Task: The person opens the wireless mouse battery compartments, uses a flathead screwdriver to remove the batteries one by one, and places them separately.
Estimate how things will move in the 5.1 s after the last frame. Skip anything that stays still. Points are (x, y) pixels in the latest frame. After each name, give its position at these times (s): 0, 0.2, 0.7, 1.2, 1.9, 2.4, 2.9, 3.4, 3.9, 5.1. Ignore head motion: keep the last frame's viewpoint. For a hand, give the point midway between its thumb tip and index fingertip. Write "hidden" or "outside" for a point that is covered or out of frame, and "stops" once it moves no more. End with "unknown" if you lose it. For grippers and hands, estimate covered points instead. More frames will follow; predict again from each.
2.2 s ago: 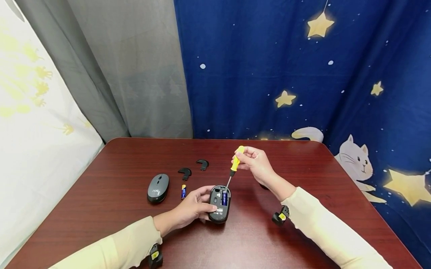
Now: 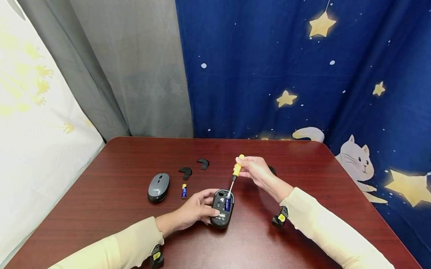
yellow-handled screwdriver: (236, 173) (236, 173) (235, 168) (240, 163) (254, 160) (267, 163) (283, 160) (292, 165) (291, 172) (292, 174)
black mouse with open battery compartment: (222, 208) (222, 208) (220, 204) (220, 203) (219, 203) stops
blue AA battery: (228, 204) (227, 203) (226, 199) (225, 198) (225, 197) (225, 197) stops
right hand: (232, 161) (231, 160) (233, 156) (238, 150) (251, 146) (266, 150) (282, 149) (290, 154) (289, 163) (289, 166)

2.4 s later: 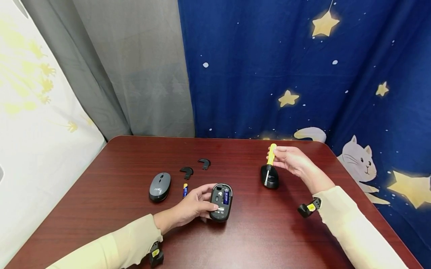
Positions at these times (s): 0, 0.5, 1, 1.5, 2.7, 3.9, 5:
yellow-handled screwdriver: (269, 163) (285, 161) (294, 165) (293, 172) stops
right hand: (268, 150) (284, 149) (291, 154) (291, 163) (290, 167) (287, 153) (234, 173)

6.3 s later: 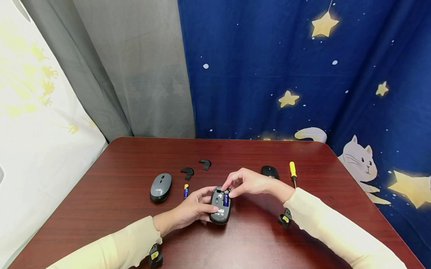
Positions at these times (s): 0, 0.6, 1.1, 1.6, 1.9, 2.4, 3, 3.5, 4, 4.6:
blue AA battery: (226, 200) (226, 200) (227, 199) (228, 192) (231, 181) (234, 164) (236, 154) (235, 155) (230, 158) (228, 161)
right hand: (223, 195) (223, 196) (224, 197) (226, 186) (228, 177) (232, 158) (233, 148) (232, 151) (228, 155) (224, 157)

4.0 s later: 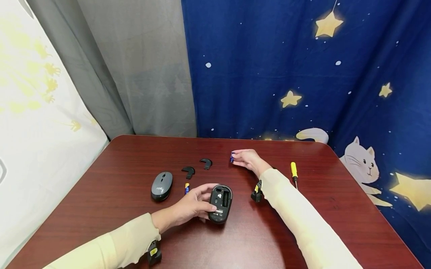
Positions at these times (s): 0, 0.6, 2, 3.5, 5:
black mouse with open battery compartment: (220, 204) (219, 200) (217, 192) (217, 186) (213, 185)
left hand: (215, 198) (214, 195) (211, 191) (215, 192) (209, 190)

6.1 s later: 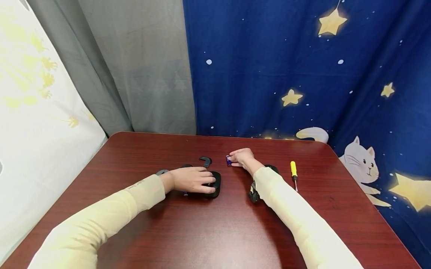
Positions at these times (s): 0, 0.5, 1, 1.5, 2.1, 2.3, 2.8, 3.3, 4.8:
left hand: (206, 188) (204, 185) (204, 184) (205, 184) (218, 176) (226, 173) (245, 171) (259, 172) (264, 179)
right hand: (225, 157) (227, 156) (228, 156) (231, 155) (241, 150) (246, 150) (259, 151) (269, 157) (276, 180)

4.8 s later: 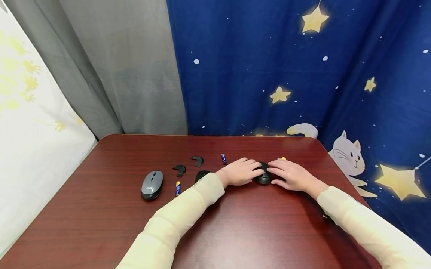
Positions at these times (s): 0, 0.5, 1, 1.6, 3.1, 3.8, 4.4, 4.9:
black wireless mouse: (263, 174) (263, 174) (265, 173) (264, 173) (266, 166) (258, 166) (242, 169) (231, 172)
left hand: (254, 176) (256, 176) (258, 176) (258, 176) (258, 168) (250, 166) (238, 168) (231, 168)
right hand: (266, 177) (265, 177) (265, 176) (265, 176) (267, 168) (260, 166) (249, 169) (242, 167)

